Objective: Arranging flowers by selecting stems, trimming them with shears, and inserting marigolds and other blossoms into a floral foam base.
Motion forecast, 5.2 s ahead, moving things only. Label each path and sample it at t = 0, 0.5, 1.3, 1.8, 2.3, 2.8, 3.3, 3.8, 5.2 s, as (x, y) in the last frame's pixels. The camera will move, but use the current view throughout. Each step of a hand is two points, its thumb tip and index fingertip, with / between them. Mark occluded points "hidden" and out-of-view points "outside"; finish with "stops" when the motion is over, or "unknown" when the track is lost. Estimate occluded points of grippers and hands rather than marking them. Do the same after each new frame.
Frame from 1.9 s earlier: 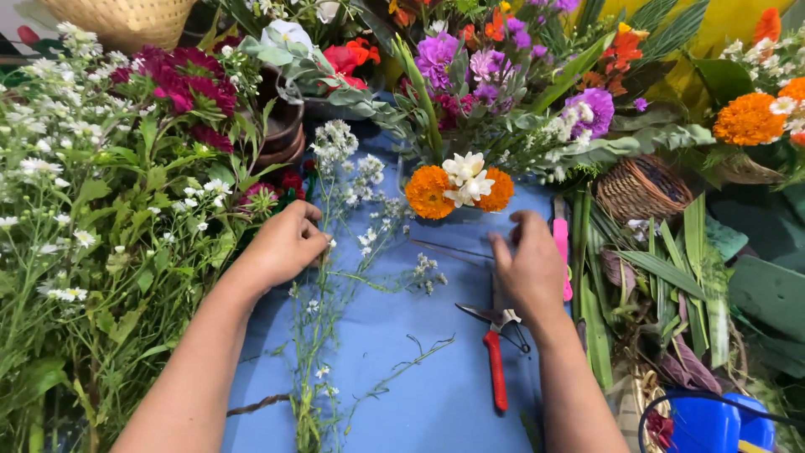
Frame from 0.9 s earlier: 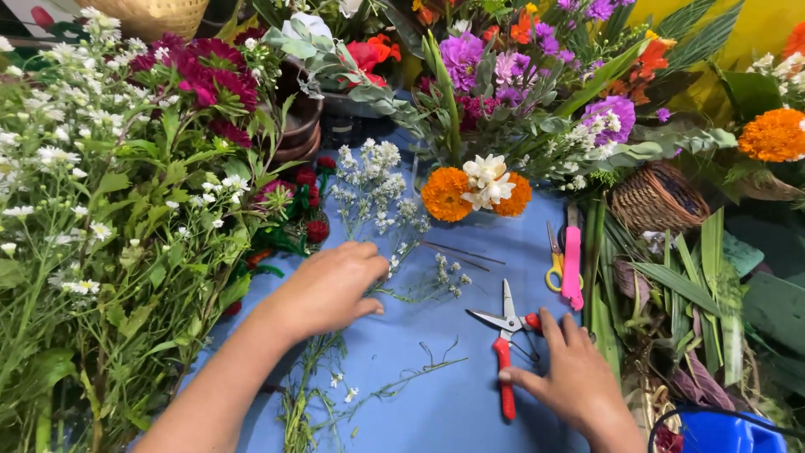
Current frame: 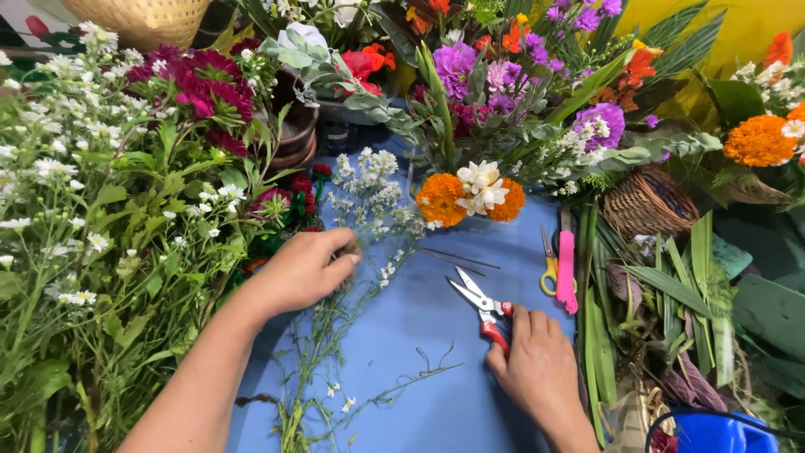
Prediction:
red-handled pruning shears: (492, 317) (477, 313) (397, 314) (379, 314) (374, 312) (429, 323) (481, 311) (511, 299) (511, 299)
long branching white aster stem: (331, 315) (325, 310) (320, 313) (323, 313) (323, 314) (326, 349) stops
small white aster sprig: hidden hidden hidden hidden hidden (366, 203) (363, 191) (439, 261) (453, 263)
left hand: (354, 260)/(335, 266) (348, 242)/(341, 261) (353, 233)/(347, 249) (355, 240)/(349, 250) (350, 237)/(338, 246) (353, 244)/(352, 249) (353, 244)/(361, 233) (396, 295)/(417, 293) (403, 306)/(401, 320)
right hand: (498, 347)/(516, 307) (473, 339)/(492, 312) (399, 338)/(417, 330) (376, 338)/(398, 329) (370, 335)/(398, 336) (433, 353)/(455, 343) (472, 346)/(497, 299) (445, 317)/(441, 275) (422, 284)/(423, 296)

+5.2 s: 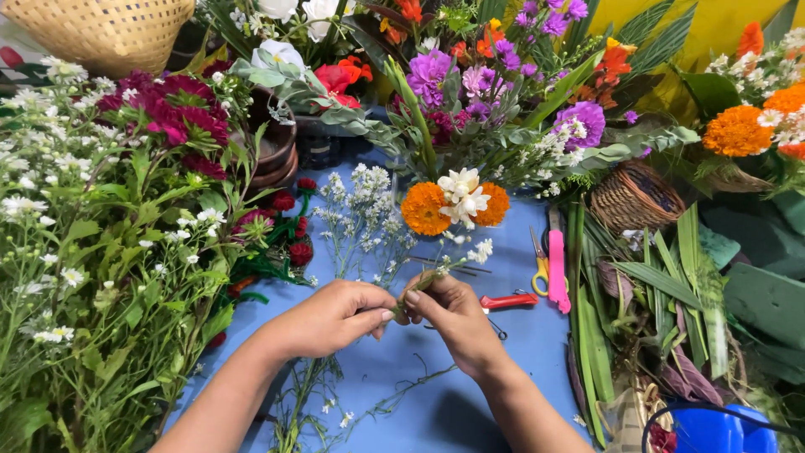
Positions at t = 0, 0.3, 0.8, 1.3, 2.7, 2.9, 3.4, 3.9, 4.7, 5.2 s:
small white aster sprig: (438, 271) (439, 269) (450, 264) (443, 259) (431, 260) (429, 259) (438, 259) (438, 257) (433, 250) (402, 261)
left hand: (390, 316)/(390, 331) (392, 319)/(389, 333) (398, 327)/(410, 312) (394, 316)/(402, 313) (402, 319)/(408, 315) (403, 321)/(409, 316) (397, 327)/(403, 328) (397, 316)/(409, 316) (397, 311)/(412, 313) (401, 310)/(409, 305)
right hand: (408, 293)/(409, 306) (406, 299)/(408, 312) (414, 283)/(414, 287) (414, 291)/(414, 293) (414, 289)/(414, 293) (415, 285)/(418, 290) (429, 273)/(432, 280) (427, 273)/(430, 279) (421, 277)/(421, 276) (406, 296)/(409, 291)

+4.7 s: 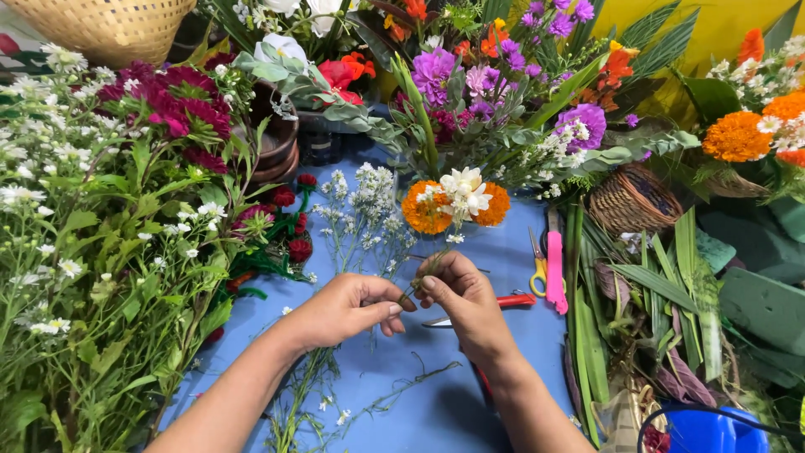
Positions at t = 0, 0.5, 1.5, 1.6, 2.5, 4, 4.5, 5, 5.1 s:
red-handled pruning shears: (498, 306) (498, 306) (455, 312) (450, 316) (419, 303) (432, 333) stops
small white aster sprig: (434, 248) (403, 259) (321, 215) (319, 213) (324, 220) (348, 230) (418, 280) (452, 267) (455, 274)
left hand: (397, 308)/(411, 311) (401, 307)/(409, 303) (361, 247)/(354, 250) (359, 245)/(357, 248) (368, 254)/(373, 247) (380, 267)/(370, 274) (391, 301)/(377, 305) (396, 301)/(392, 299) (396, 301)/(391, 298)
right hand: (422, 275)/(422, 274) (407, 294)/(410, 289) (455, 337)/(466, 303) (454, 338)/(454, 305) (432, 321)/(416, 297) (412, 380)/(435, 320) (416, 293)/(414, 278) (413, 283)/(410, 278) (415, 285)/(412, 278)

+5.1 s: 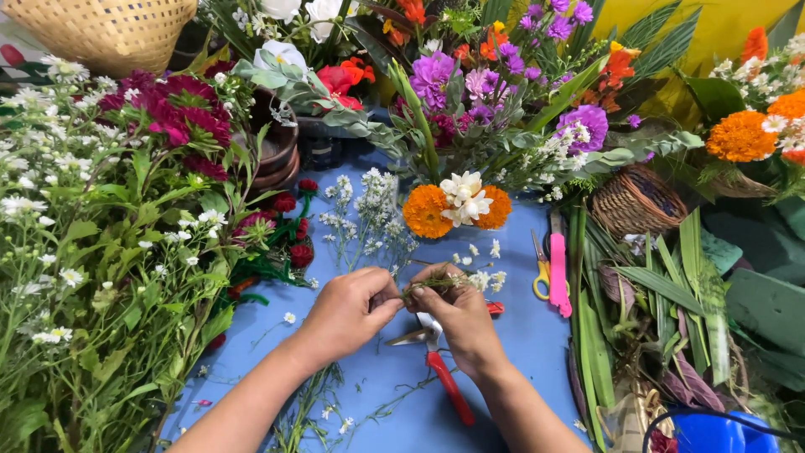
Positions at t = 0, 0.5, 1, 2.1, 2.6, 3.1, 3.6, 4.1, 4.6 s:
small white aster sprig: (455, 278) (457, 268) (590, 253) (563, 197) (553, 202) (543, 200) (542, 199) (538, 198) (535, 194)
left hand: (397, 305)/(391, 302) (399, 305)/(392, 304) (401, 289)/(400, 278) (394, 287)/(397, 282) stops
right hand: (416, 289)/(413, 282) (413, 290)/(408, 286) (532, 235)/(525, 243) (524, 191)/(521, 195) (515, 194)/(516, 195) (508, 209)/(510, 233) (509, 211)/(510, 241) (504, 215)/(506, 242) (494, 212)/(500, 227)

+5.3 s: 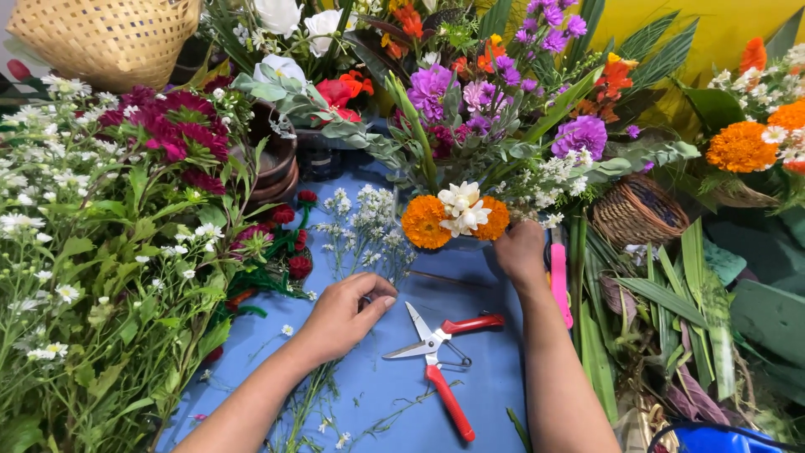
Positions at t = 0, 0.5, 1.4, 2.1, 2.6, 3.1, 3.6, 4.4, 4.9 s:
small white aster sprig: (536, 205) (535, 215) (528, 220) (534, 217) (534, 215) (539, 211) (540, 205) (544, 215) (541, 213)
right hand: (496, 225)/(505, 248) (508, 241)/(504, 241) (500, 236)/(506, 249) (503, 229)/(511, 248) (500, 223)/(511, 248) (501, 224)/(509, 246) (504, 234)/(506, 246) (500, 223)/(510, 222) (495, 228)/(505, 232)

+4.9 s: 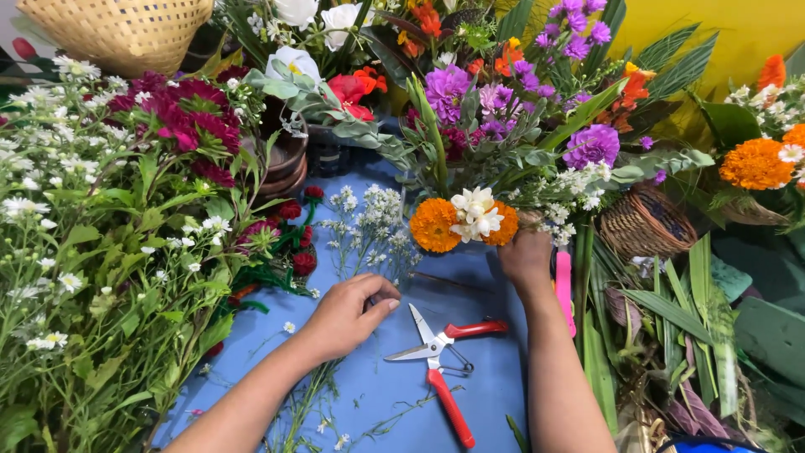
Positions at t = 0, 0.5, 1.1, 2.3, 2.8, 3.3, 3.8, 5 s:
right hand: (502, 232)/(510, 237) (505, 233)/(508, 240) (505, 237)/(512, 249) (509, 239)/(514, 258) (506, 237)/(510, 254) (521, 219)/(521, 212) (534, 210)/(535, 210) (518, 221)/(518, 207)

